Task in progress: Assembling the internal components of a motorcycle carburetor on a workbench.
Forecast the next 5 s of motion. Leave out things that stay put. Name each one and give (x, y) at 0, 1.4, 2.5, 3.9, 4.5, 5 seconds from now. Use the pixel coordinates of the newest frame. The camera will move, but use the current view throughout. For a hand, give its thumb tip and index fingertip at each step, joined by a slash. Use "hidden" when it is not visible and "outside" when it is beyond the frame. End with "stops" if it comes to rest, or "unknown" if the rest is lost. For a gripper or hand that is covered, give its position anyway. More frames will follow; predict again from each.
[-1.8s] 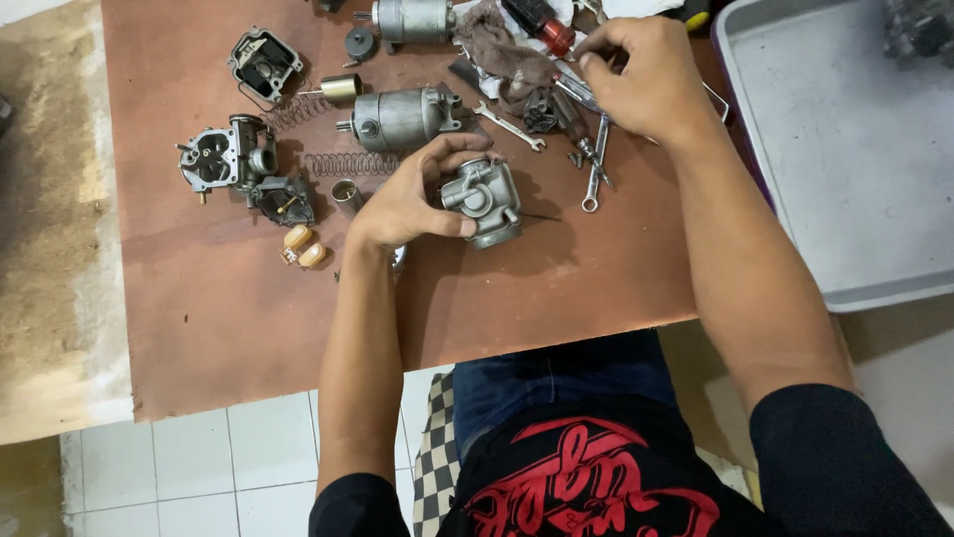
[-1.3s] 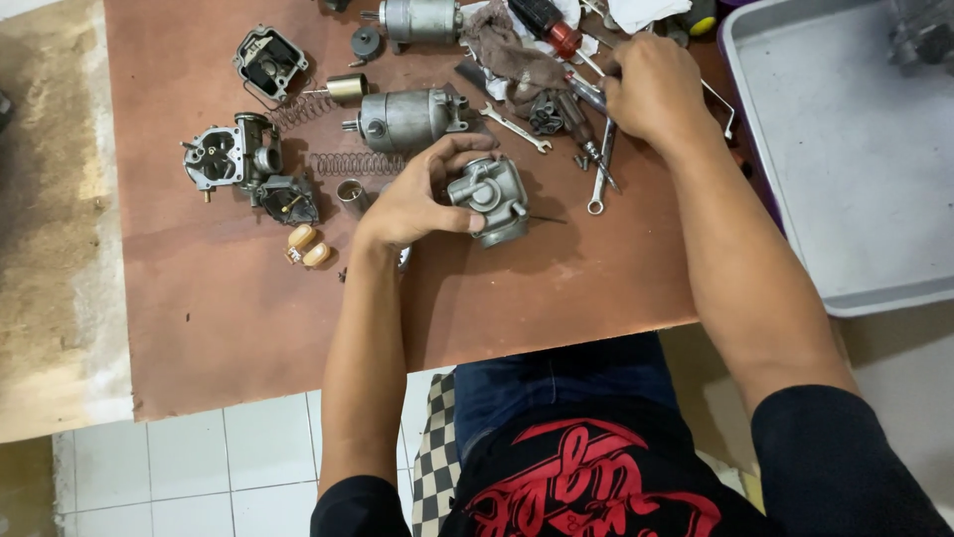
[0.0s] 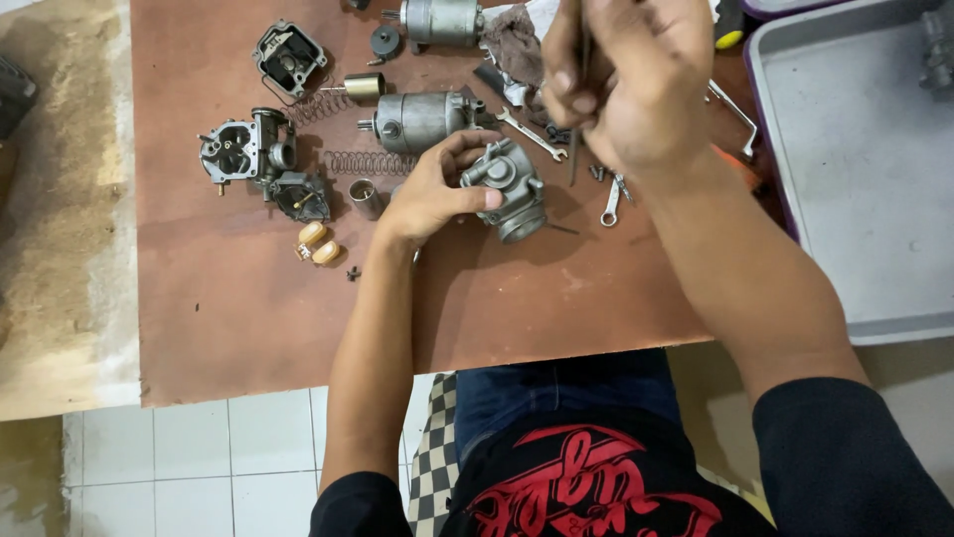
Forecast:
silver carburetor body: (507, 189) (506, 222) (509, 204) (511, 203) (515, 210) (519, 219)
long screwdriver with red and black handle: (583, 37) (563, 24) (512, 12) outside (526, 6) (490, 97)
left hand: (492, 200)/(500, 138) (482, 258)/(521, 164) (491, 219)/(514, 150) (492, 218)/(513, 146) (494, 213)/(520, 154) (505, 214)/(517, 152)
right hand: outside/(577, 17) (565, 62)/(534, 67) (507, 80)/(486, 47) (520, 101)/(534, 85) (498, 162)/(498, 143) (489, 196)/(489, 192)

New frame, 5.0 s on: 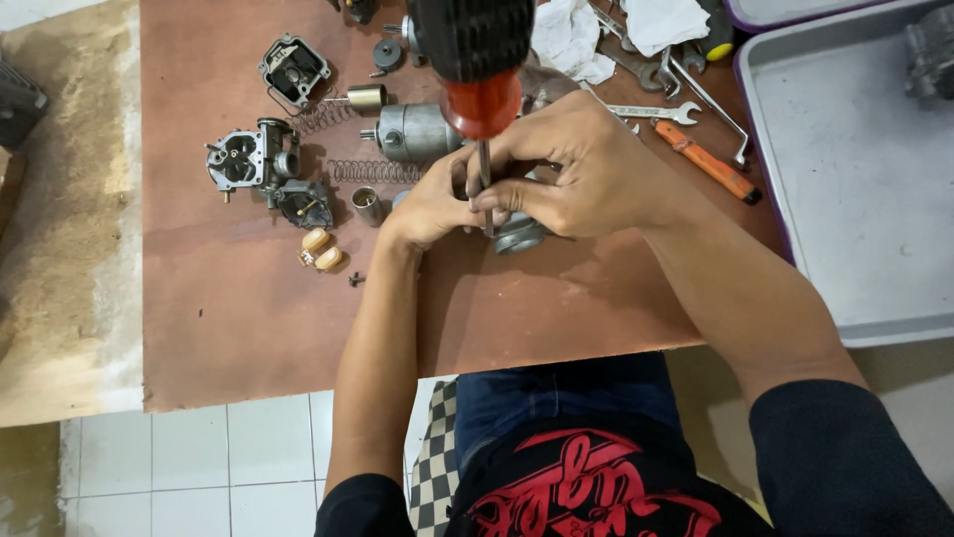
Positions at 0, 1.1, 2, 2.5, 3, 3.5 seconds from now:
long screwdriver with red and black handle: (481, 104) (494, 119) (484, 123) (488, 103) (490, 123) (531, 85)
left hand: (501, 219)/(512, 158) (493, 211)/(478, 194) (497, 208)/(475, 191) (494, 209)/(512, 169) (499, 198)/(494, 177) (498, 199)/(508, 146)
right hand: (482, 199)/(483, 195) (489, 209)/(477, 191) (475, 220)/(475, 190) (489, 211)/(459, 169) (479, 206)/(488, 188) (481, 187)/(462, 98)

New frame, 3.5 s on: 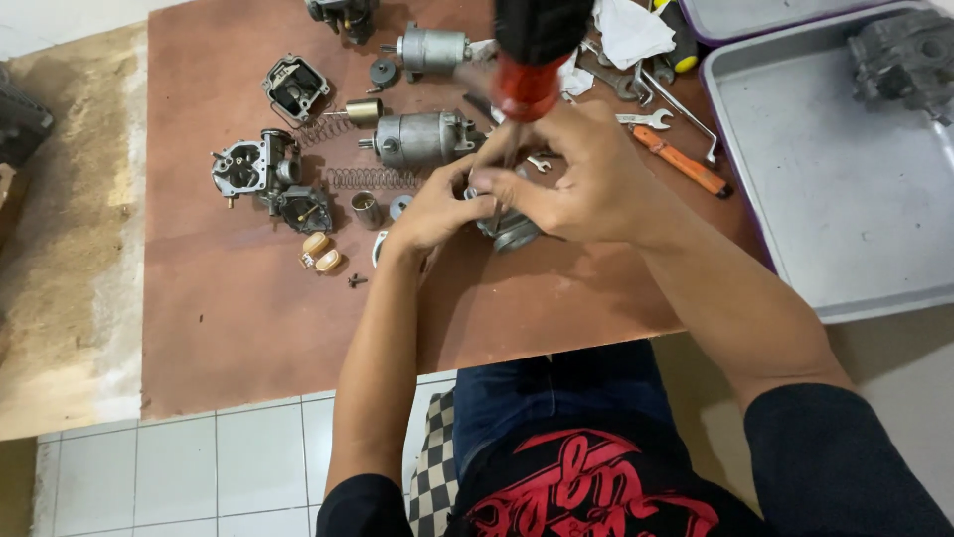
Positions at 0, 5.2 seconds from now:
silver carburetor body: (508, 219) (502, 187)
long screwdriver with red and black handle: (525, 90) (739, 38)
left hand: (492, 207)/(500, 160) (499, 189)/(504, 151)
right hand: (480, 184)/(463, 100) (853, 54)/(841, 27)

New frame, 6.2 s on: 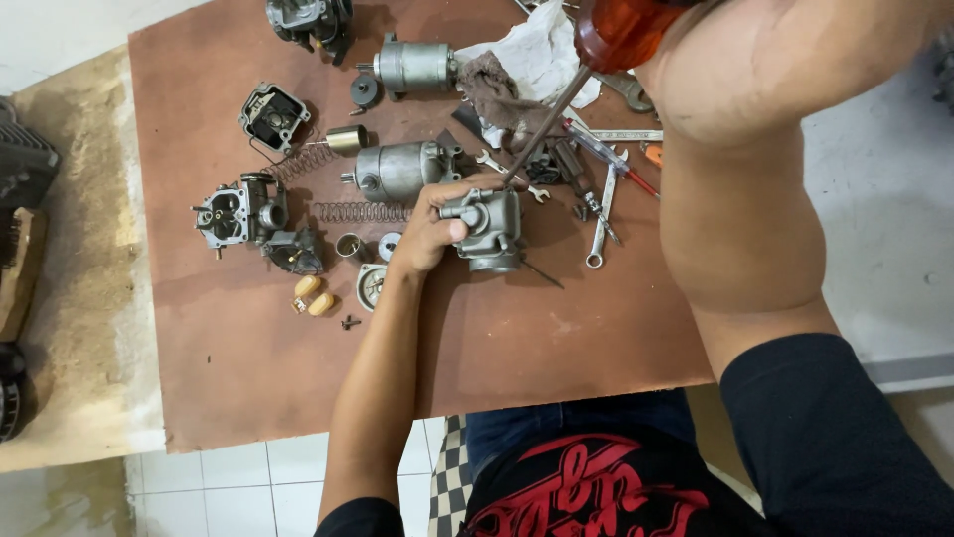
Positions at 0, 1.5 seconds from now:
long screwdriver with red and black handle: (614, 36) (593, 34)
right hand: (802, 123)/(750, 33) (692, 308)/(685, 253)

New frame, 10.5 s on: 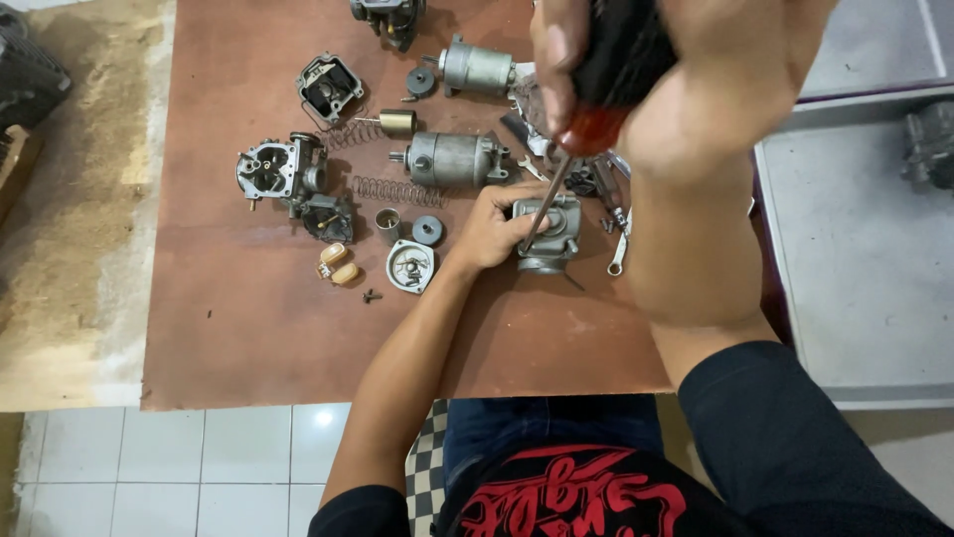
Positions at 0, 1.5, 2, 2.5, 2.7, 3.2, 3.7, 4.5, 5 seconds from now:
silver carburetor body: (547, 233) (558, 205) (562, 203) (563, 201) (566, 200) (565, 192) (565, 188) (569, 188) (583, 182)
long screwdriver with red and black handle: (590, 130) hidden hidden outside (762, 35) (698, 56) (664, 88) (657, 113) (657, 113)
left hand: (549, 226)/(561, 196) (554, 195)/(564, 179) (558, 196)/(568, 179) (560, 187)/(569, 170) (562, 184)/(571, 162) (560, 178)/(570, 159) (560, 172)/(570, 151) (494, 148)/(534, 99) (500, 156)/(552, 126)

